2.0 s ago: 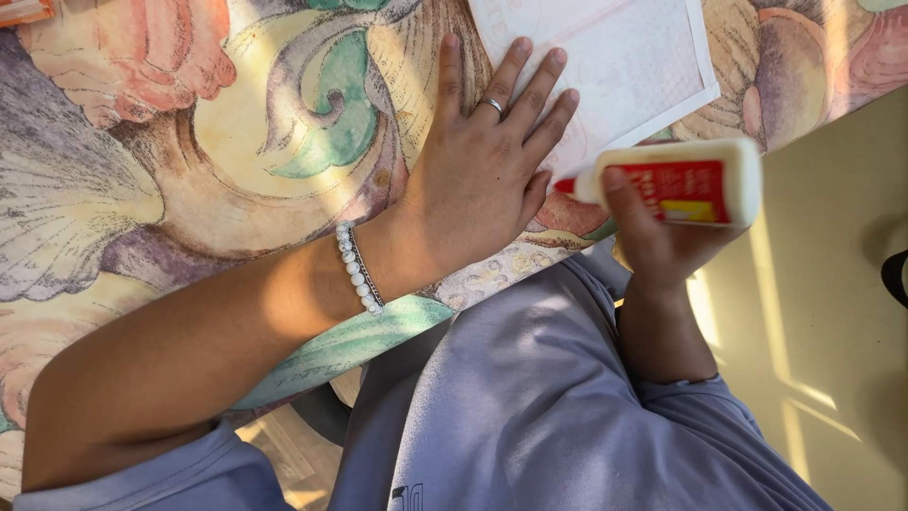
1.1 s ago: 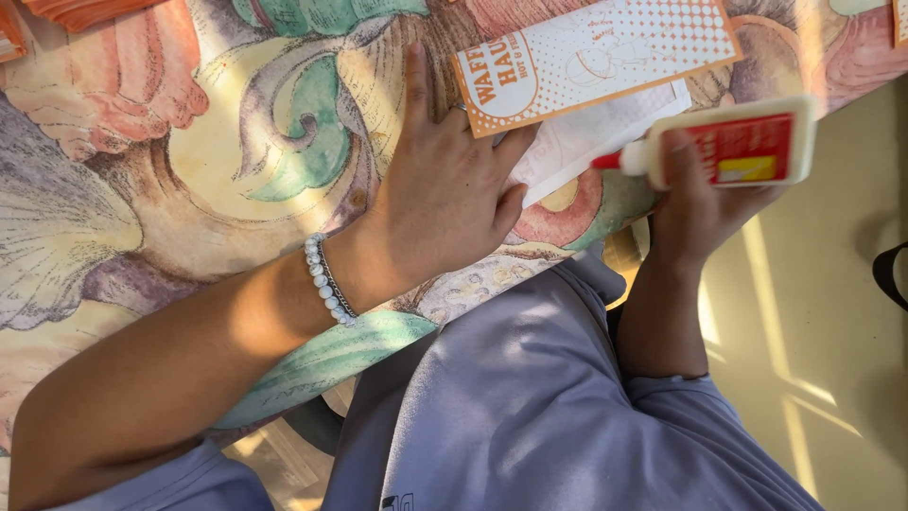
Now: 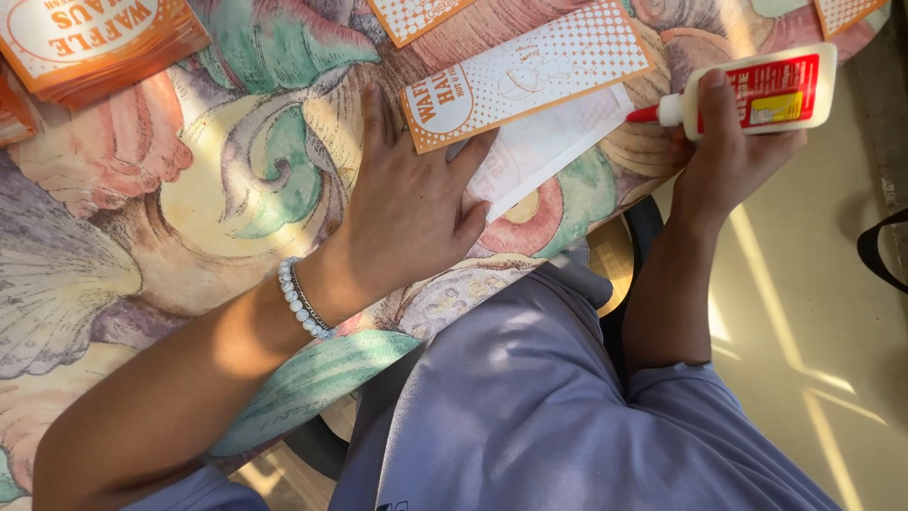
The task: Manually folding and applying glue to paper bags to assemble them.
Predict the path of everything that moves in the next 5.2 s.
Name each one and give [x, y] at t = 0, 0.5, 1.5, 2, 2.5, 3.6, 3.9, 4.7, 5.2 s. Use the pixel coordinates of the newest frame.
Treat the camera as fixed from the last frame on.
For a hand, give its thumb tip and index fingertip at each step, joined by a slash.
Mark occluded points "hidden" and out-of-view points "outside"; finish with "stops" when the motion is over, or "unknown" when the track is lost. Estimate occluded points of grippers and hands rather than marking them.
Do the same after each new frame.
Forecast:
white glue bottle with red cap: [752, 95] [766, 77] [788, 41] stops
narrow orange and white paper bag: [528, 91] [528, 93] [575, 105] [609, 55] [599, 112] [604, 137] [591, 151] [576, 122] [594, 95]
left hand: [484, 205]/[493, 120] [493, 189]/[482, 144] [528, 124]/[535, 92] [561, 105]/[545, 44] [581, 102]/[570, 73] [572, 106]/[565, 97] [570, 102]/[568, 85] [549, 74]/[502, 88] [502, 54]/[497, 45]
right hand: [713, 73]/[733, 97] [738, 55]/[759, 71] [722, 152]/[792, 83] [628, 50]/outside [623, 78]/outside [644, 60]/outside [626, 63]/outside [604, 143]/outside [664, 60]/outside

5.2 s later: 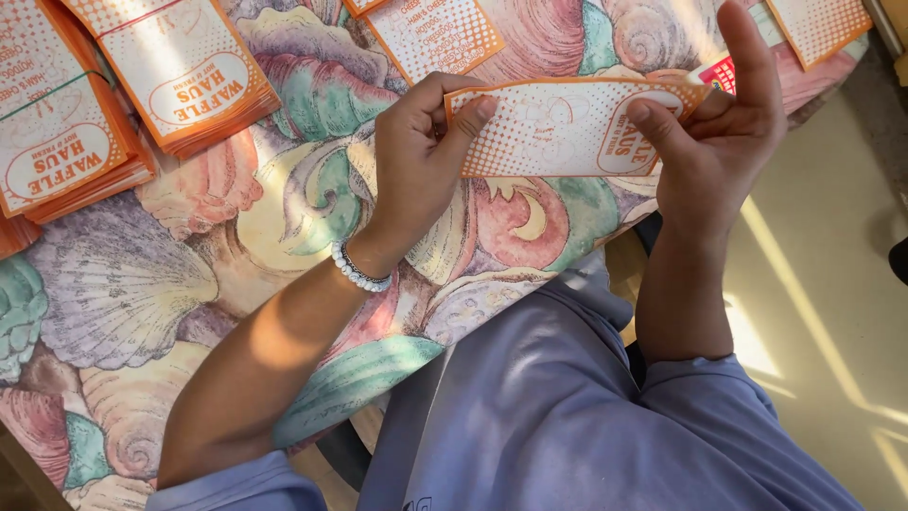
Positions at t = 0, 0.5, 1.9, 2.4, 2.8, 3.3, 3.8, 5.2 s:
narrow orange and white paper bag: [570, 128] [570, 134] [537, 163] [552, 159] [592, 181] outside outside outside
stack of narrow orange and white paper bags: [820, 26] [820, 26] [820, 26] [820, 26] [820, 26] [820, 26] outside outside
left hand: [490, 101]/[488, 95] [480, 92]/[487, 99] [494, 222]/[505, 163] [483, 220]/[484, 172] [548, 306]/[561, 245] [531, 274]/[548, 237] [531, 266]/[544, 236] [495, 204]/[508, 175]
right hand: [631, 98]/[739, 17] [652, 88]/[756, 18] [529, 152]/[501, 130] [631, 85]/[599, 75] [616, 224]/[688, 164] outside outside outside

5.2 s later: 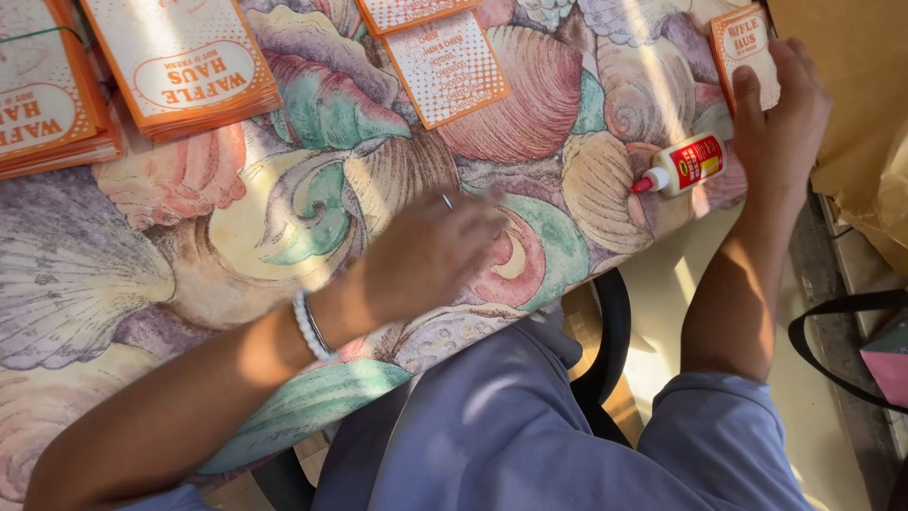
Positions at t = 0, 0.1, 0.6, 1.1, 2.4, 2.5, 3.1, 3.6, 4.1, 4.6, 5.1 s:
white glue bottle with red cap: [687, 165] [687, 165] [687, 165] [687, 165] [687, 165] [687, 165] [687, 165] [687, 165] [680, 159] [737, 201] [594, 238]
narrow orange and white paper bag: [748, 64] [758, 122] stops
wide orange and white paper bag: [447, 68] [447, 68] [503, 100] [568, 81] [486, 128] [494, 127] [527, 154] [535, 139] [542, 145] [538, 148] [539, 154]
stack of narrow orange and white paper bags: [745, 67] [756, 125] stops
left hand: [490, 246]/[505, 221] [445, 165]/[465, 142] [450, 148]/[453, 112] [495, 192]/[502, 135] [467, 142]/[465, 125] [473, 146]/[474, 126] [540, 183]/[531, 180] [469, 204]/[479, 184] [521, 199]/[554, 164] [498, 248]/[554, 169] [491, 255]/[554, 179]
right hand: [731, 73]/[761, 50] [650, 90]/[678, 40] [513, 224]/[501, 172] [523, 146]/[555, 119] [540, 201]/[558, 134] [560, 175]/[581, 123] [561, 196]/[583, 154] [604, 125]/[629, 95] [683, 144]/[742, 160] [727, 196]/[726, 194] [548, 243]/[593, 238]

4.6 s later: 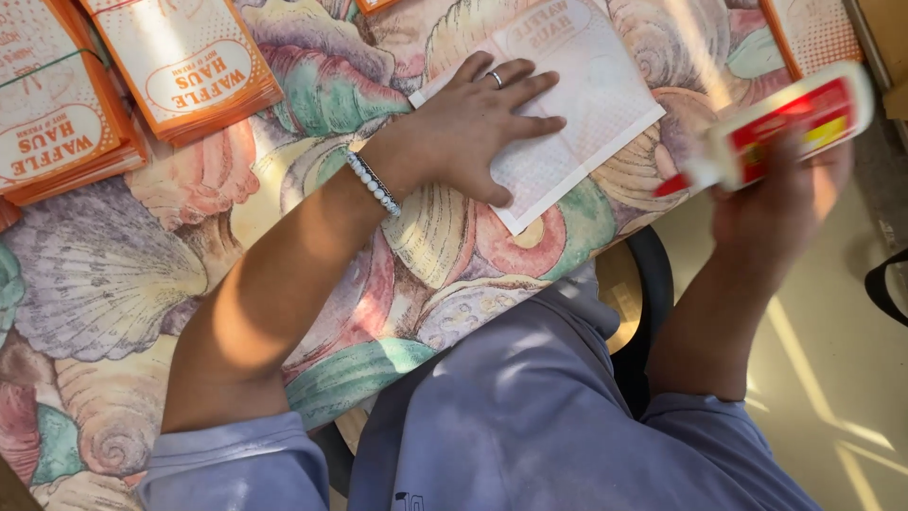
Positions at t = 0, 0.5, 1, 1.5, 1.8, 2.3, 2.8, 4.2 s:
white glue bottle with red cap: [780, 131] [615, 193] [600, 209] [597, 216] [654, 182] [662, 173] [666, 172] [620, 220]
wide orange and white paper bag: [546, 102] [547, 109] [548, 113] [544, 115] [545, 117] [549, 116] [548, 115] [520, 127]
left hand: [511, 212]/[565, 122] [505, 221]/[567, 134] [502, 221]/[564, 130] [503, 217]/[565, 126] [503, 215]/[565, 127] [501, 215]/[565, 126] [500, 215]/[564, 126] [534, 159]/[533, 105]
right hand: [765, 126]/[765, 123] [565, 202]/[614, 192] [565, 205]/[642, 168] [558, 207]/[594, 200] [619, 174]/[680, 171] [626, 164]/[688, 173] [637, 159]/[687, 165] [579, 210]/[621, 188]

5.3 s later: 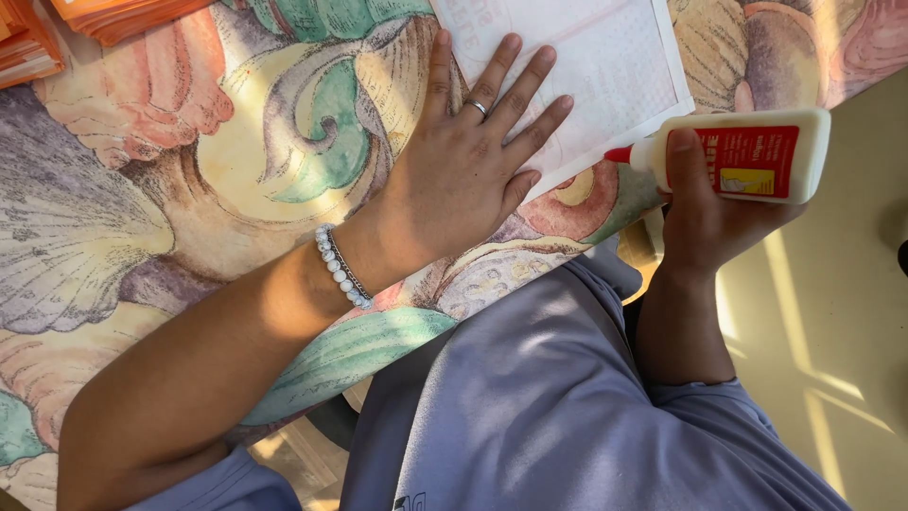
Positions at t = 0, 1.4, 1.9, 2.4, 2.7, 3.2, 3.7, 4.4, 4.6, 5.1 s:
white glue bottle with red cap: [735, 158] [820, 118] [854, 41] [846, 15] stops
wide orange and white paper bag: [567, 57] [562, 32] [564, 34] [631, 104] [629, 132] [574, 200] [603, 140] [582, 194] [577, 194] [539, 130]
left hand: [547, 174]/[574, 100] [550, 172]/[578, 95] [546, 178]/[572, 103] [516, 183]/[572, 154] [480, 121]/[461, 154] [553, 166]/[558, 164] [557, 133]/[551, 116] [585, 103]/[593, 81] [576, 98]/[583, 76] [508, 37]/[512, 9]
right hand: [676, 128]/[753, 102] [773, 91]/[831, 111] [811, 30]/[861, 37] [673, 27]/outside [657, 51]/[660, 36] [607, 122]/[602, 43] [632, 100]/outside [662, 113]/outside [660, 112]/outside [634, 85]/outside

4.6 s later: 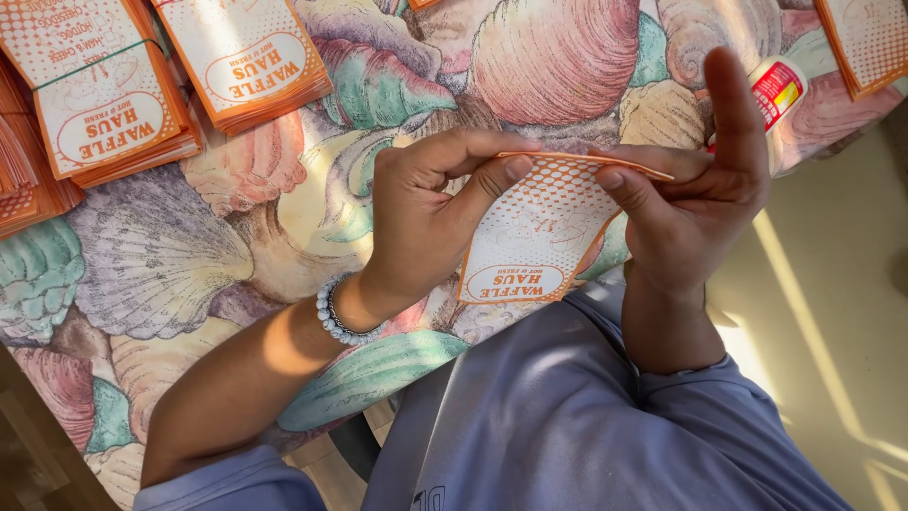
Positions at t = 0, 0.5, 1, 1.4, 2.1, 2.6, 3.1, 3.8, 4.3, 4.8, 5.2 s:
wide orange and white paper bag: [542, 224] [515, 181] [529, 176] [555, 167] [562, 165] [544, 159] [541, 148] [541, 145] [537, 159] [579, 231] hidden
left hand: [526, 158]/[532, 145] [484, 124]/[486, 108] [516, 135]/[496, 129] [492, 128]/[485, 115] [494, 173]/[503, 127] [483, 221]/[488, 155] [458, 210]/[465, 175] [459, 209]/[470, 187] [497, 274]/[521, 251] [472, 223]/[510, 215] [468, 211]/[498, 206]
right hand: [602, 168]/[714, 74] [584, 150]/[630, 51] [577, 199]/[595, 96] [624, 147]/[715, 67] [590, 106]/[596, 66] [535, 145]/[512, 121] [623, 90]/[602, 76] [558, 246]/[534, 236] [503, 310]/[527, 202] [652, 282]/[614, 264] outside

